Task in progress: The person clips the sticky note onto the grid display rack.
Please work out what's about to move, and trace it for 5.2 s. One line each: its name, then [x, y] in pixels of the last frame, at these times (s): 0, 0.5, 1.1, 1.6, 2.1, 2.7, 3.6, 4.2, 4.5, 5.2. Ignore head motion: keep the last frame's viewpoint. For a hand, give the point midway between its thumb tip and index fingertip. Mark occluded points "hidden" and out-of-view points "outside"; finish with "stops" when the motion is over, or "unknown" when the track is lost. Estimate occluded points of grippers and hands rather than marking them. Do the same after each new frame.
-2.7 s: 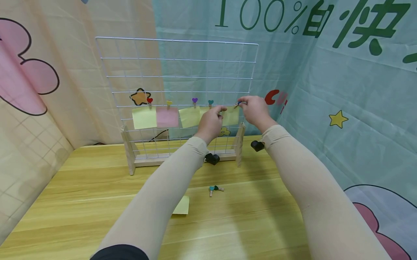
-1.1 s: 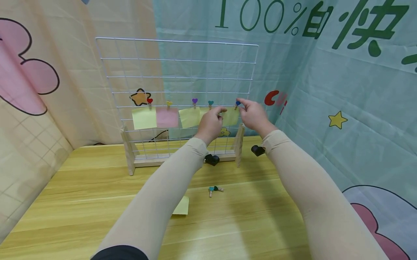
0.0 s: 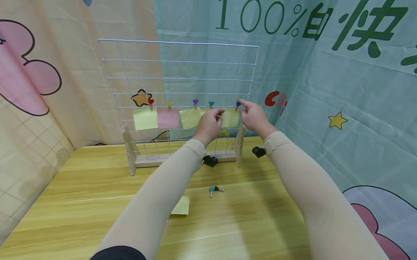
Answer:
left hand: [222, 114] [222, 115] [222, 115] [217, 121] [203, 132] [179, 155] [154, 197] [148, 210] [148, 212] [148, 214]
right hand: [236, 103] [237, 103] [237, 106] [233, 113] [227, 128] [219, 149] [216, 183] [217, 191] stops

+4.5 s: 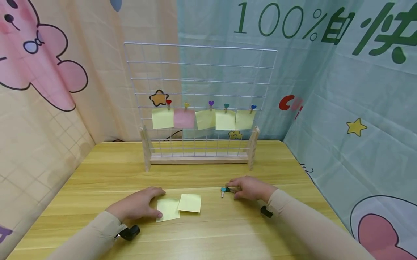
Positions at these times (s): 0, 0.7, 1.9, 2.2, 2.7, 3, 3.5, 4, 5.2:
yellow sticky note: [168, 209] [168, 209] [168, 209] [168, 209] [168, 209] [168, 211] [168, 212] [168, 212] [166, 194]
dark green heart clothespin: [229, 190] [229, 190] [229, 190] [229, 190] [229, 190] [228, 190] [228, 190] [229, 188] [229, 177]
left hand: [162, 206] [162, 208] [163, 212] [163, 212] [163, 212] [162, 214] [162, 212] [161, 208] [161, 187]
right hand: [228, 193] [228, 192] [228, 192] [227, 191] [226, 191] [225, 191] [226, 191] [227, 192] [226, 179]

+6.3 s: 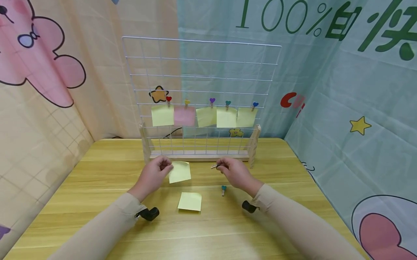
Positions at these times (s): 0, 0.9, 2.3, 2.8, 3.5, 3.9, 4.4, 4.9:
yellow sticky note: [180, 172] [189, 153] [194, 145] stops
dark green heart clothespin: [216, 166] [203, 151] [201, 138] stops
left hand: [170, 167] [182, 148] [185, 141] stops
right hand: [216, 168] [203, 152] [198, 138] stops

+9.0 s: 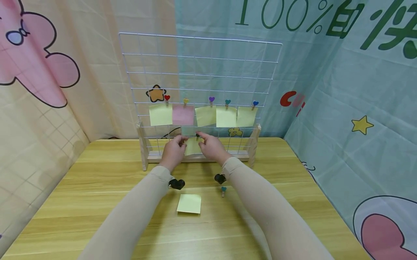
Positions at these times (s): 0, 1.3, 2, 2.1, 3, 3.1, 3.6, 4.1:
left hand: [185, 142] [179, 150] [176, 164] [176, 166] [178, 190] [178, 193] [179, 196] [179, 199]
right hand: [195, 137] [209, 153] [217, 167] [217, 169] [220, 189] stops

